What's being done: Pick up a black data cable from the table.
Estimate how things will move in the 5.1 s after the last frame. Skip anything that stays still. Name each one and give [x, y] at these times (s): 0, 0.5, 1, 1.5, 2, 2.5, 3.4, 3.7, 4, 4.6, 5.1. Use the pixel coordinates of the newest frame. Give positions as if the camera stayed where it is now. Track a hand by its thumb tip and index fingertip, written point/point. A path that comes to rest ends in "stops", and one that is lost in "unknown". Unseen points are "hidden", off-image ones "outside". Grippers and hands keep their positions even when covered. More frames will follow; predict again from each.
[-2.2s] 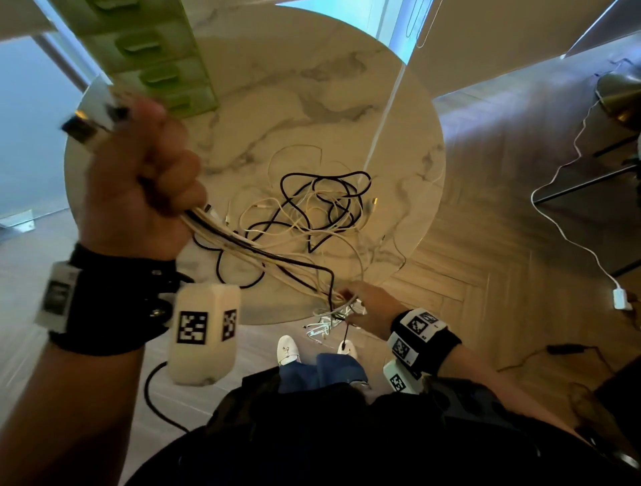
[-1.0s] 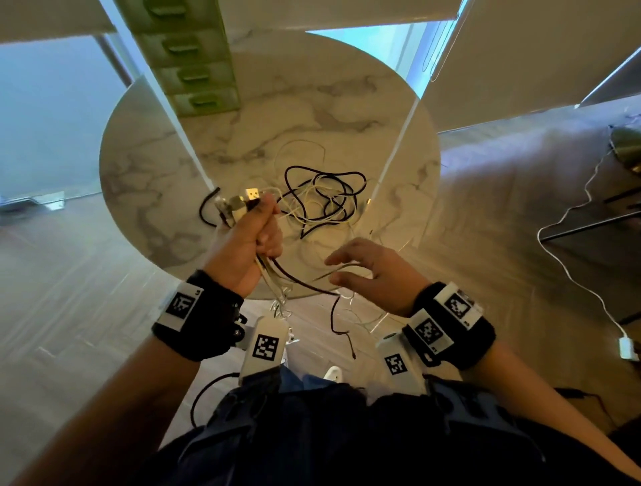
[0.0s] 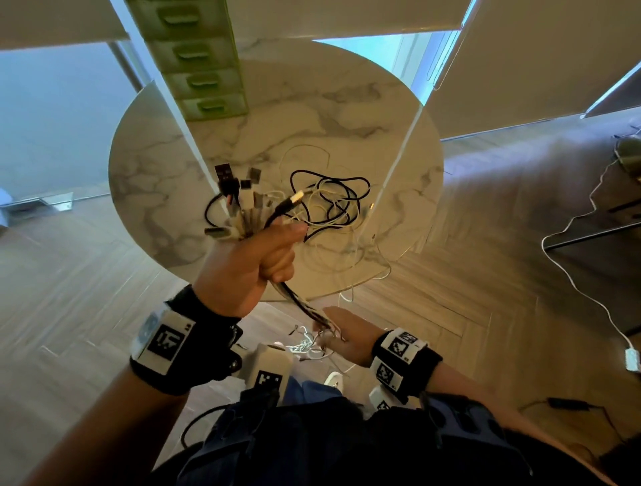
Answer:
bundle of white and black cables: [270, 276] [236, 242] [237, 218] [303, 187] [276, 193] [233, 193] [263, 212] [307, 211] [296, 232] [266, 201] [285, 225]
black data cable: [325, 200] [325, 200] [325, 200] [325, 200] [325, 200] [313, 224] [323, 130] [314, 139] [322, 149] [316, 153] [310, 145]
white data cable: [381, 266] [353, 254] [350, 215] [304, 155] [294, 156] [223, 84] [279, 194] [286, 209] [282, 187] [251, 52] [310, 211]
thin tangled white cable: [322, 208] [322, 208] [322, 208] [322, 208] [322, 208] [307, 231] [319, 142] [305, 150] [328, 167] [328, 176] [310, 175]
left hand: [305, 231]/[262, 255] [274, 241]/[244, 266] [258, 211]/[248, 234] [343, 212]/[343, 188] [311, 186]/[312, 194] [259, 181]/[261, 223] [291, 223]/[278, 223] [338, 226]/[329, 218] [325, 251]/[307, 255] [290, 215]/[299, 224] [310, 230]/[311, 224]
right hand: [314, 339]/[315, 322] [372, 251]/[369, 249] [376, 201]/[372, 199] [324, 188]/[329, 201] [374, 210]/[373, 196] [310, 273]/[311, 242] [350, 172]/[351, 168] [340, 188]/[340, 184] [351, 200]/[351, 195] [351, 200]/[361, 173] [348, 232]/[345, 239]

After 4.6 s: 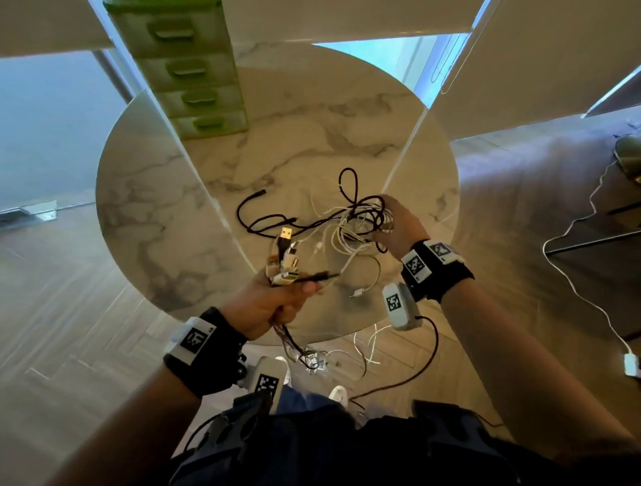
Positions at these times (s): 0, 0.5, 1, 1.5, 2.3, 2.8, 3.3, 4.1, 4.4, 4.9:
bundle of white and black cables: [286, 271] [303, 280] [328, 245] [291, 241] [303, 259] [308, 256] [298, 252] [290, 267] [263, 263] [271, 252]
black data cable: [343, 210] [354, 236] [354, 236] [354, 236] [354, 236] [354, 236] [356, 254] [347, 262] [326, 258] [304, 204]
white data cable: [361, 291] [349, 316] [366, 305] [396, 313] [330, 302] [347, 311] [372, 329] [345, 317] [337, 304] [329, 289]
thin tangled white cable: [353, 228] [342, 248] [342, 248] [342, 248] [342, 248] [342, 248] [344, 249] [334, 255] [319, 250] [312, 209]
left hand: [318, 294]/[323, 291] [330, 285]/[332, 280] [347, 243]/[352, 246] [310, 234]/[318, 231] [318, 266]/[324, 258] [329, 258]/[334, 268] [317, 244]/[323, 253] [320, 271]/[318, 279] [283, 259]/[296, 265] [288, 253]/[299, 258]
right hand: [367, 235]/[377, 202] [366, 273]/[362, 279] [386, 279]/[375, 282] [421, 322]/[411, 318] [328, 277]/[330, 280] [345, 289]/[340, 285] [389, 294]/[377, 294] [356, 252]/[355, 249] [350, 244]/[349, 239] [350, 184]/[345, 185]

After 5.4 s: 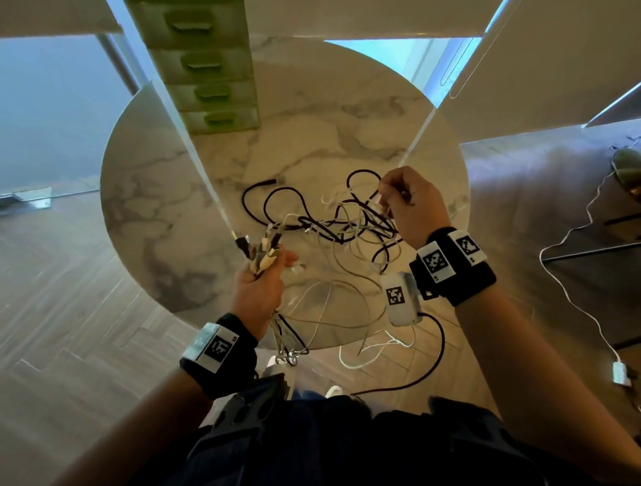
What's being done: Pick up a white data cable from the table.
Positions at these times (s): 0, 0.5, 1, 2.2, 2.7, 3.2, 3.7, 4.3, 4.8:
bundle of white and black cables: [263, 261] [287, 250] [301, 250] [239, 278] [247, 279] [181, 278] [224, 307] [256, 322] [269, 296]
black data cable: [335, 222] [354, 232] stops
white data cable: [346, 286] [342, 277] [346, 305] [332, 290] [325, 313] [324, 324] [314, 337] [344, 339] [352, 326]
thin tangled white cable: [356, 222] [371, 252] stops
left hand: [280, 249]/[297, 257] [311, 242]/[320, 253] [322, 252]/[323, 248] [260, 271]/[247, 301] [271, 276]/[256, 304] [201, 269]/[200, 305] [255, 301]/[235, 327] [243, 265]/[251, 302] [279, 271]/[300, 289]
right hand: [381, 185]/[380, 188] [376, 200]/[378, 199] [387, 222]/[397, 214] [342, 264]/[351, 280] [340, 264]/[342, 242] [382, 306]/[370, 308] [332, 314]/[336, 322] [384, 288]/[382, 302] [374, 299]/[370, 309]

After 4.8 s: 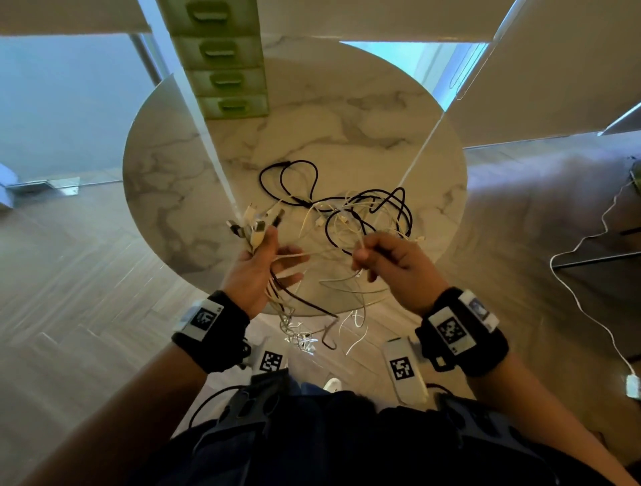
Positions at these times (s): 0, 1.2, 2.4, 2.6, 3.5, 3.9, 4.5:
bundle of white and black cables: [262, 246] [200, 284] [223, 278] [262, 297] [334, 261] [313, 269] [253, 285]
white data cable: [335, 276] [335, 261] [328, 309] [337, 281] [364, 309] [356, 326] [337, 304]
left hand: [272, 225]/[290, 241] [195, 226]/[195, 238] [253, 282]/[263, 283] [285, 317]/[293, 311] [341, 275]/[338, 268] [332, 287]/[331, 286] [280, 290]/[286, 296]
right hand: [357, 252]/[352, 260] [477, 248]/[469, 244] [359, 291]/[355, 292] [401, 248]/[394, 246] [384, 318]/[379, 315] [370, 315]/[372, 301] [376, 271]/[380, 267]

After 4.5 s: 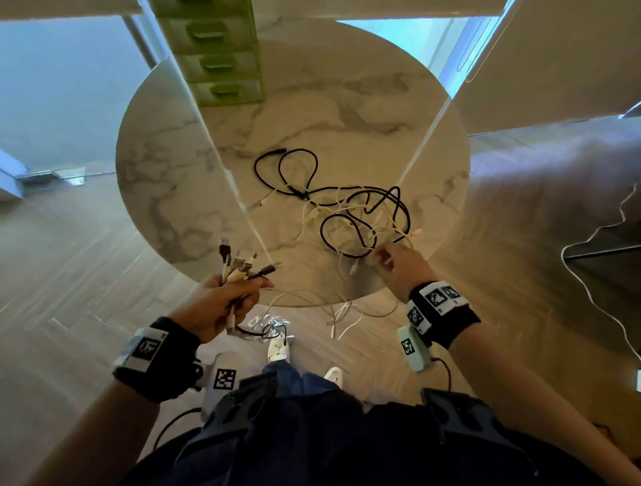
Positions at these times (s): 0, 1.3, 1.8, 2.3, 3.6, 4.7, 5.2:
bundle of white and black cables: [236, 276] [278, 262] [290, 260] [336, 276] [328, 266] [299, 243] [292, 243]
white data cable: [325, 296] [341, 317] [336, 324] [348, 313] [330, 324] [324, 307] [347, 295]
left hand: [265, 281]/[271, 287] [311, 259]/[287, 276] [319, 256]/[298, 275] [352, 291]/[345, 280] [332, 261]/[329, 266] [311, 244]/[304, 245] [300, 244]/[289, 247]
right hand: [368, 262]/[373, 258] [359, 314]/[360, 318] [351, 319]/[361, 334] [356, 301]/[351, 300] [332, 294]/[329, 301] [326, 245]/[330, 251] [363, 296]/[350, 290]

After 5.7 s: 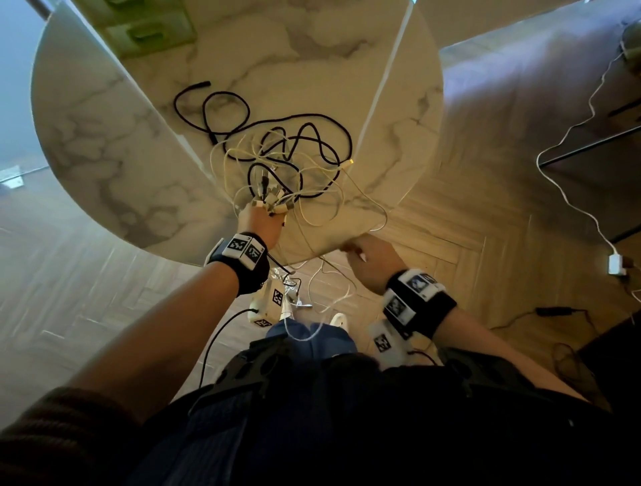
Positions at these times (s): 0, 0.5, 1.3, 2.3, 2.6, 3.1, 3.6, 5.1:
bundle of white and black cables: [270, 206] [271, 208] [221, 239] [232, 257] [216, 246] [139, 235] [171, 217] hidden
white data cable: [325, 261] [316, 243] [307, 292] [311, 268] [294, 262] [276, 234] [266, 266] [337, 291]
left hand: [280, 209]/[276, 215] [283, 208]/[272, 211] [241, 215]/[238, 251] [264, 228]/[257, 275] [246, 224]/[234, 261] [175, 211]/[169, 249] [215, 202]/[201, 240] unknown
right hand: [351, 255]/[341, 251] [314, 231]/[302, 226] [289, 268]/[292, 237] [344, 283]/[302, 258] [314, 289]/[288, 279] [324, 243]/[318, 239] [287, 263]/[287, 261] [391, 294]/[390, 299]

